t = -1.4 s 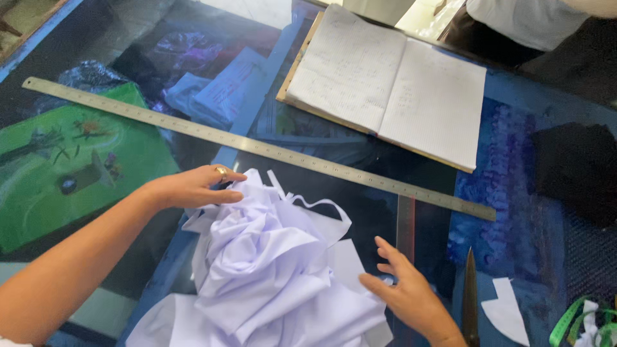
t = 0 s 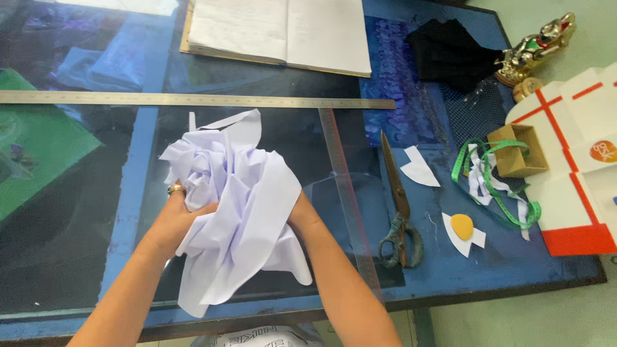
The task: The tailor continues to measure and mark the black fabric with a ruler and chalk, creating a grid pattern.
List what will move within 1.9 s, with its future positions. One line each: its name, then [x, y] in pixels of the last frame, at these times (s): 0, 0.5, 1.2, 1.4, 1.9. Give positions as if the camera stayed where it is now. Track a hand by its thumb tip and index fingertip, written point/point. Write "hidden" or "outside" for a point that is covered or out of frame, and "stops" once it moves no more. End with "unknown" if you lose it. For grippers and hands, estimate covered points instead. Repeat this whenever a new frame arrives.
pale lavender fabric bundle: [236, 207] [288, 205] [312, 205] [320, 209] [299, 201]
left hand: [225, 210]/[197, 181] [275, 250]/[283, 223] [323, 231]/[317, 207] [322, 223]/[316, 204] [305, 202]/[305, 191]
right hand: [289, 176]/[287, 167] [291, 215]/[283, 203] [341, 223]/[349, 188] [364, 236]/[356, 203] [498, 183]/[498, 188]

